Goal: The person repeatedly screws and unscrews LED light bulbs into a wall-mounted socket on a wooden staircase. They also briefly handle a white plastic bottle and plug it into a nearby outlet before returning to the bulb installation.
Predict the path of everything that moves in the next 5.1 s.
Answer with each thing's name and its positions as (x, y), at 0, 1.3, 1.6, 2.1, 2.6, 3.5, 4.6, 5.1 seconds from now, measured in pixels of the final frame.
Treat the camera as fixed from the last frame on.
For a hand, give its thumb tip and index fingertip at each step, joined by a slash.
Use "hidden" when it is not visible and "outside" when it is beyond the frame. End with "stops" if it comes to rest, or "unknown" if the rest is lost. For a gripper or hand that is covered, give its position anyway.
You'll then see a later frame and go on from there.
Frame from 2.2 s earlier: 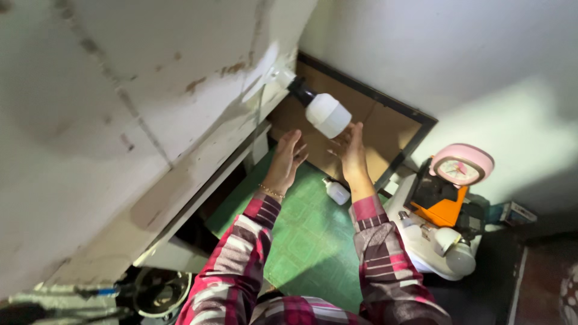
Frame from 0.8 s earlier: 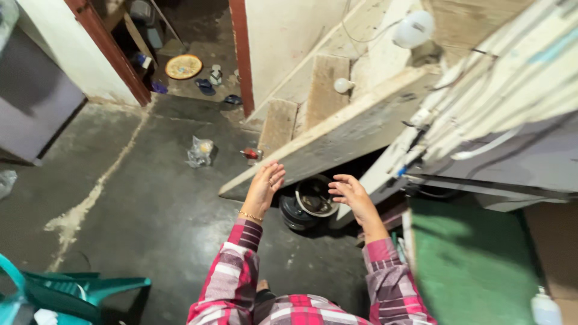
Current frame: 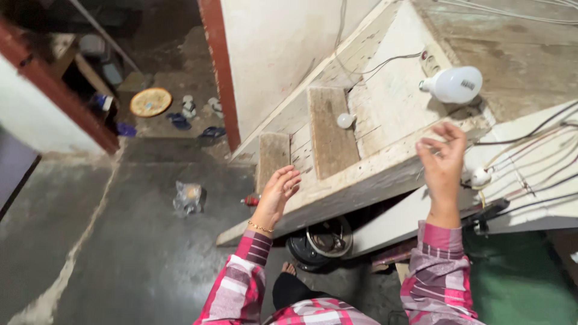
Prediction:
large white cylindrical LED bulb: (454, 85) (463, 103) (461, 102) (459, 98) (459, 90) (460, 98) (459, 96) (457, 90)
left hand: (288, 174)/(292, 167) (424, 108)/(429, 91) (430, 103)/(435, 98) stops
right hand: (419, 146)/(446, 123) (440, 108)/(493, 101) (438, 108)/(488, 98) (437, 117)/(489, 83) (449, 114)/(479, 76) (455, 104)/(490, 92) (452, 101)/(496, 85) (440, 106)/(484, 78)

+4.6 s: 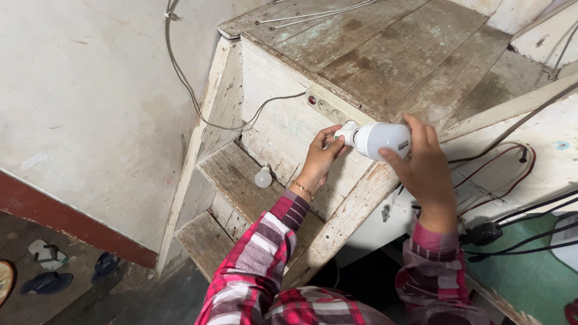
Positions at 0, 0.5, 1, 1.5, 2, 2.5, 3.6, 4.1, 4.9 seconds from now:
large white cylindrical LED bulb: (383, 142) (382, 143) (382, 143) (382, 143) (384, 143) (394, 144) (287, 211) (299, 207) (293, 197)
left hand: (342, 138)/(341, 128) (343, 138)/(342, 128) (342, 138)/(341, 128) (343, 139)/(343, 129) (343, 141)/(342, 130) (344, 141)/(343, 130) (292, 218)/(284, 213) (307, 208)/(294, 209) (295, 211)/(286, 211)
right hand: (379, 148)/(407, 113) (373, 162)/(398, 117) (379, 165)/(392, 117) (384, 161)/(388, 130) (377, 147)/(403, 119) (401, 167)/(403, 139) (302, 221)/(308, 213) (307, 223)/(316, 212) (300, 211)/(305, 202)

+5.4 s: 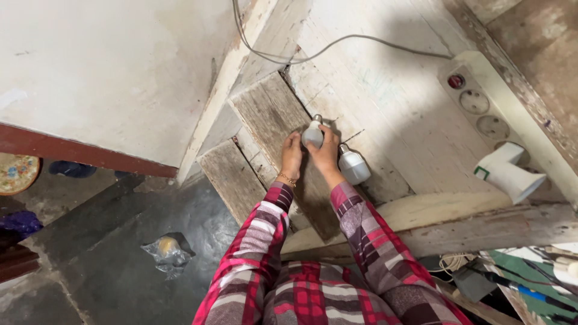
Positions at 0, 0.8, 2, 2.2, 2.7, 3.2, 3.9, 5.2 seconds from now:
small round LED bulb: (312, 135) (323, 144) outside outside outside outside outside outside
left hand: (296, 133)/(299, 130) (307, 136)/(306, 129) (448, 154)/(443, 122) (448, 152)/(444, 121) stops
right hand: (306, 140)/(320, 120) (326, 153)/(329, 132) (524, 210)/outside (515, 206)/(571, 174) (513, 205)/(573, 169) (512, 199)/(573, 163) (517, 208)/(556, 172) (517, 203)/(563, 173)

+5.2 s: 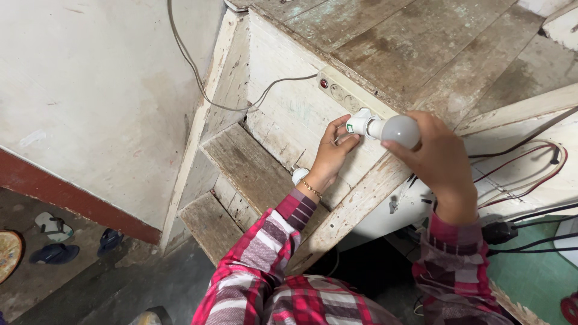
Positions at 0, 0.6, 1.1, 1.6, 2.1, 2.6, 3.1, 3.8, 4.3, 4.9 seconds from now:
right hand: (385, 143)/(406, 119) (391, 153)/(405, 114) (388, 151)/(400, 112) (387, 150)/(399, 111) (387, 149)/(400, 106) (387, 142)/(404, 106) (382, 134)/(397, 101) (382, 137)/(394, 107) (392, 149)/(397, 110) (379, 128)/(402, 109)

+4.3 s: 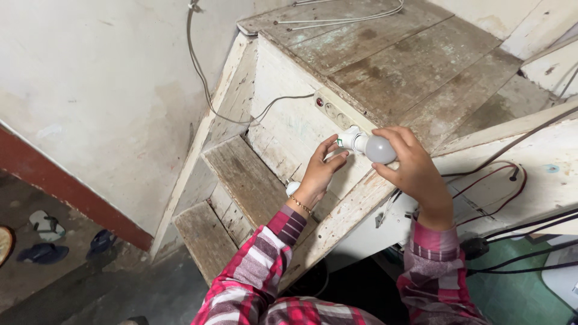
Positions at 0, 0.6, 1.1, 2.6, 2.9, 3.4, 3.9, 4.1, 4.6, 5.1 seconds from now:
right hand: (371, 166)/(376, 131) (360, 147)/(381, 130) (367, 140)/(385, 132) (365, 142)/(382, 124) (362, 162)/(371, 126) (365, 153)/(376, 125) (366, 142)/(383, 121) (364, 157)/(373, 121) (367, 148)/(379, 124) (367, 138)/(380, 123)

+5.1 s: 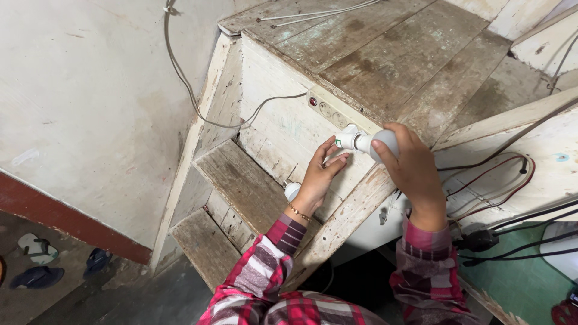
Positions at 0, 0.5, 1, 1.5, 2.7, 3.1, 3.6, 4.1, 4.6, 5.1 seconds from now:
large white cylindrical LED bulb: (294, 191) (294, 191) (294, 191) (294, 191) (294, 191) (294, 191) (294, 191) (297, 189) (302, 192) (298, 173)
small round LED bulb: (379, 145) (378, 149) (378, 146) (379, 150) (266, 187) (270, 182) (278, 177) stops
left hand: (343, 160)/(334, 138) (343, 160)/(335, 138) (344, 160)/(335, 138) (345, 161)/(336, 139) (284, 202)/(274, 191) (288, 197)/(276, 193) (297, 196)/(282, 193) (294, 206)/(285, 205) (298, 203)/(299, 202) (293, 184)/(289, 171)
right hand: (374, 142)/(386, 124) (375, 162)/(381, 132) (377, 148)/(389, 129) (381, 166)/(384, 132) (291, 194)/(286, 193) (295, 210)/(294, 207) (302, 214)/(299, 213) (307, 207)/(317, 193) (303, 213)/(323, 197) (304, 196)/(322, 174)

